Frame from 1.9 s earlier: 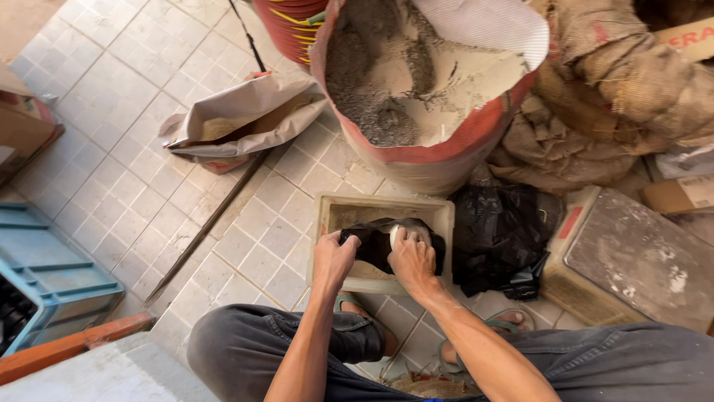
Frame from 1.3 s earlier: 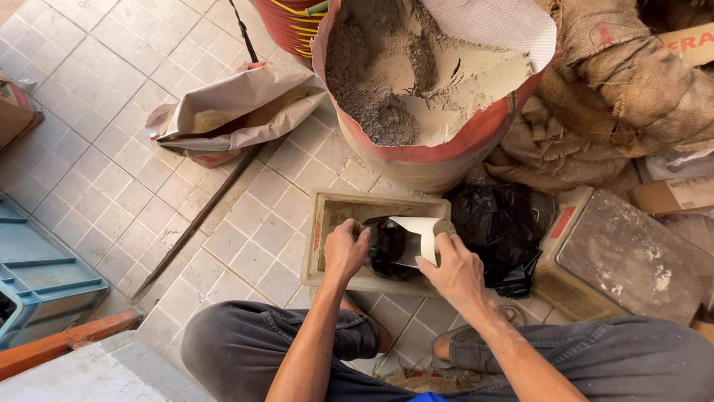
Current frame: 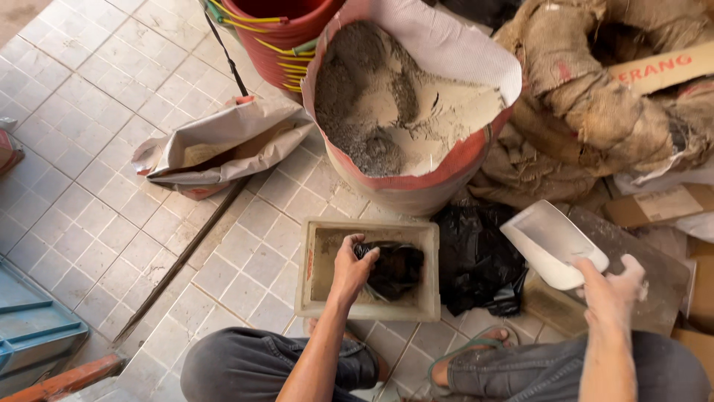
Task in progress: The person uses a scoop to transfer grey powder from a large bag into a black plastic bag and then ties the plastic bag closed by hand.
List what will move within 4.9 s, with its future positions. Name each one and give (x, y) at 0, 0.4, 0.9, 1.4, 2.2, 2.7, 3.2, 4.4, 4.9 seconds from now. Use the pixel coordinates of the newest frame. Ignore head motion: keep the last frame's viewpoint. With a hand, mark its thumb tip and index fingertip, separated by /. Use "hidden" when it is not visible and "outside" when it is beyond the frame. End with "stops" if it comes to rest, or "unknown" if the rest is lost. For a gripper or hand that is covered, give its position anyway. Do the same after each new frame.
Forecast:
white plastic scoop: (552, 243) (524, 113) (423, 80) (413, 99) (403, 135) (406, 135) (436, 95) (390, 276) (404, 253)
small black plastic bag: (393, 269) (393, 267) (388, 254) (386, 250) (377, 241) (378, 244) (381, 252) (382, 259) (372, 267)
left hand: (377, 249)/(366, 237) (373, 223)/(360, 207) (366, 203)/(356, 186) (368, 199)/(362, 185) (366, 190)/(355, 167) (364, 198)/(355, 172) (353, 209)/(347, 193) (356, 248)/(361, 229) (347, 246)/(350, 245)
right hand: (571, 259)/(622, 257) (555, 141)/(593, 107) (442, 86)/(451, 71) (436, 102)/(438, 83) (418, 136)/(423, 116) (434, 129)/(432, 115) (476, 110)/(486, 101) (397, 277)/(408, 265) (397, 273)/(399, 256)

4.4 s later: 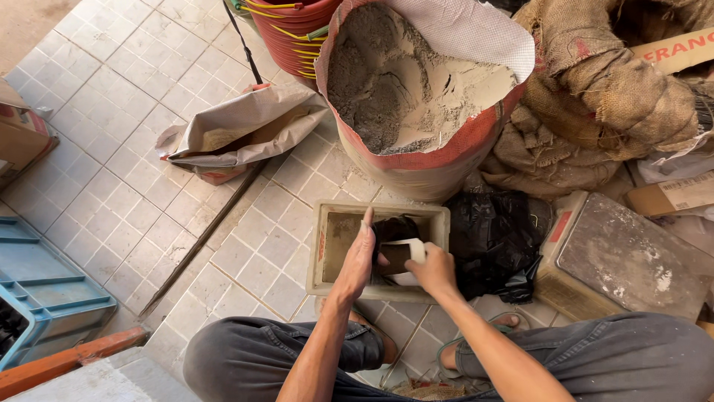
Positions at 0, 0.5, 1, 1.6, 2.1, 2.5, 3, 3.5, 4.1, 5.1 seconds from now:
white plastic scoop: (402, 260) (417, 238) (464, 226) (416, 70) (415, 115) (419, 120) (397, 116) (420, 84) (493, 179) (434, 241)
small black plastic bag: (393, 240) (382, 249) (389, 250) (383, 248) (374, 242) (380, 244) (376, 246) (378, 244) (392, 249) (387, 251)
left hand: (367, 228)/(373, 211) (358, 226)/(362, 227) (370, 234)/(361, 221) (381, 206)/(362, 184) (383, 190)/(367, 170) (384, 190)/(366, 170) (385, 184)/(368, 164) (376, 186)/(364, 168) (356, 205)/(352, 187) (352, 215)/(352, 202)
right hand: (408, 262)/(419, 250) (408, 258)/(410, 241) (484, 240)/(505, 229) (428, 73)/(444, 50) (426, 117)/(433, 95) (437, 115)/(444, 100) (413, 109)/(422, 99) (451, 90)/(464, 86) (537, 201)/(546, 189) (454, 248)/(469, 240)

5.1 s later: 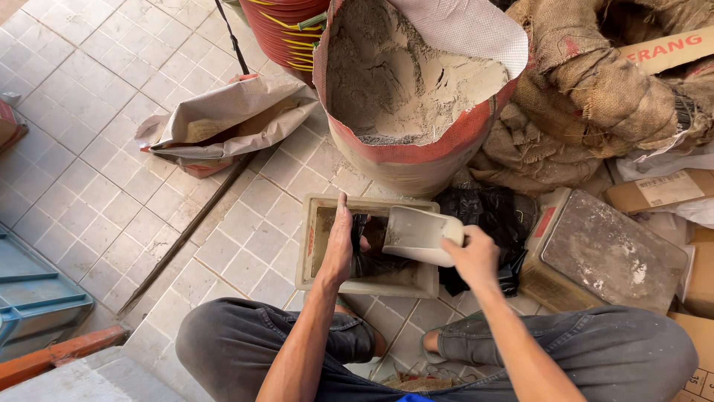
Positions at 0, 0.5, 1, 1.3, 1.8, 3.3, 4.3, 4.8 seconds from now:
white plastic scoop: (423, 236) (466, 80) (382, 95) stops
small black plastic bag: (377, 246) (387, 245) (382, 247) (378, 244) (386, 247) outside (686, 272) (697, 261)
left hand: (343, 209)/(342, 196) (348, 207)/(349, 194) (351, 211)/(354, 201) (338, 217)/(346, 206) (348, 216)/(346, 215) outside/(712, 220) (704, 244)/(670, 233) (705, 223)/(674, 233)
right hand: (443, 243)/(457, 235) (505, 108)/(521, 98) (416, 220)/(418, 216) (403, 243)/(410, 238) (423, 222)/(419, 226) outside outside outside

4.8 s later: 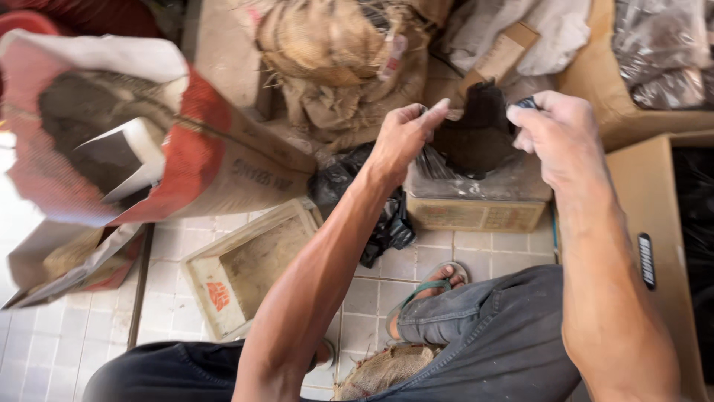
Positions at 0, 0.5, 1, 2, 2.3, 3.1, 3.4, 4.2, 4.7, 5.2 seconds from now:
white plastic scoop: (123, 160) (123, 160) (123, 160) (97, 101) (102, 111) (140, 118) (121, 112) (267, 259) (274, 251) (170, 150)
small black plastic bag: (473, 143) (256, 249) (250, 265) (256, 263) (253, 264) (253, 264) (240, 268) (234, 276) (229, 272) (233, 269)
left hand: (447, 107)/(440, 128) (202, 218)/(212, 234) (219, 259)/(225, 272) (225, 249)/(240, 260) (217, 248)/(238, 257) (212, 246)/(232, 254) (192, 249)/(219, 257) (173, 260)/(213, 262) (176, 258)/(212, 262) (175, 258)/(202, 269)
right hand: (510, 113)/(510, 117) (310, 220)/(303, 207) (273, 246)/(278, 243) (118, 86)/(134, 79) (121, 101)/(125, 96) (152, 110)/(179, 105) (147, 107)/(165, 103) (270, 255)/(288, 248) (260, 260)/(279, 236) (160, 152)/(189, 149)

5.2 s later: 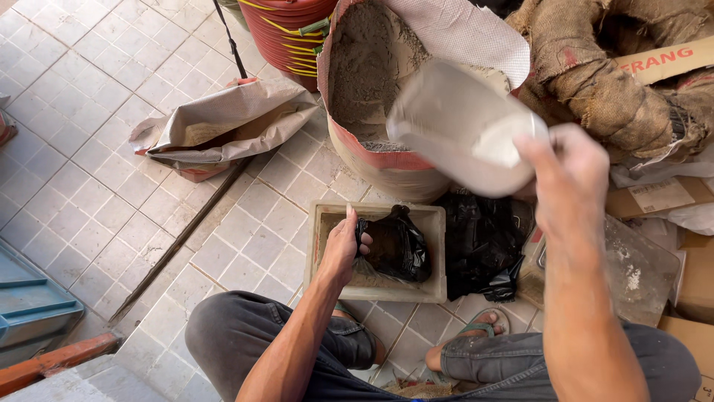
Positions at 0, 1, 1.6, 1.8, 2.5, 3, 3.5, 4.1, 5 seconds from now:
white plastic scoop: (466, 127) (392, 92) stops
small black plastic bag: (395, 245) (387, 244) (547, 246) (691, 254) outside (703, 278) (707, 278) (540, 252) (393, 244)
left hand: (350, 206)/(362, 228) (358, 208)/(365, 228) (542, 209)/(543, 252) (703, 197)/(702, 242) outside/(705, 255) outside/(692, 265) (713, 248)/(694, 261) (485, 172)/(498, 210) (337, 217)/(366, 230)
right hand: (516, 137)/(526, 146) (398, 260)/(399, 257) (598, 261)/(592, 273) outside outside outside outside (633, 250)/(610, 244) (412, 110)/(439, 108)

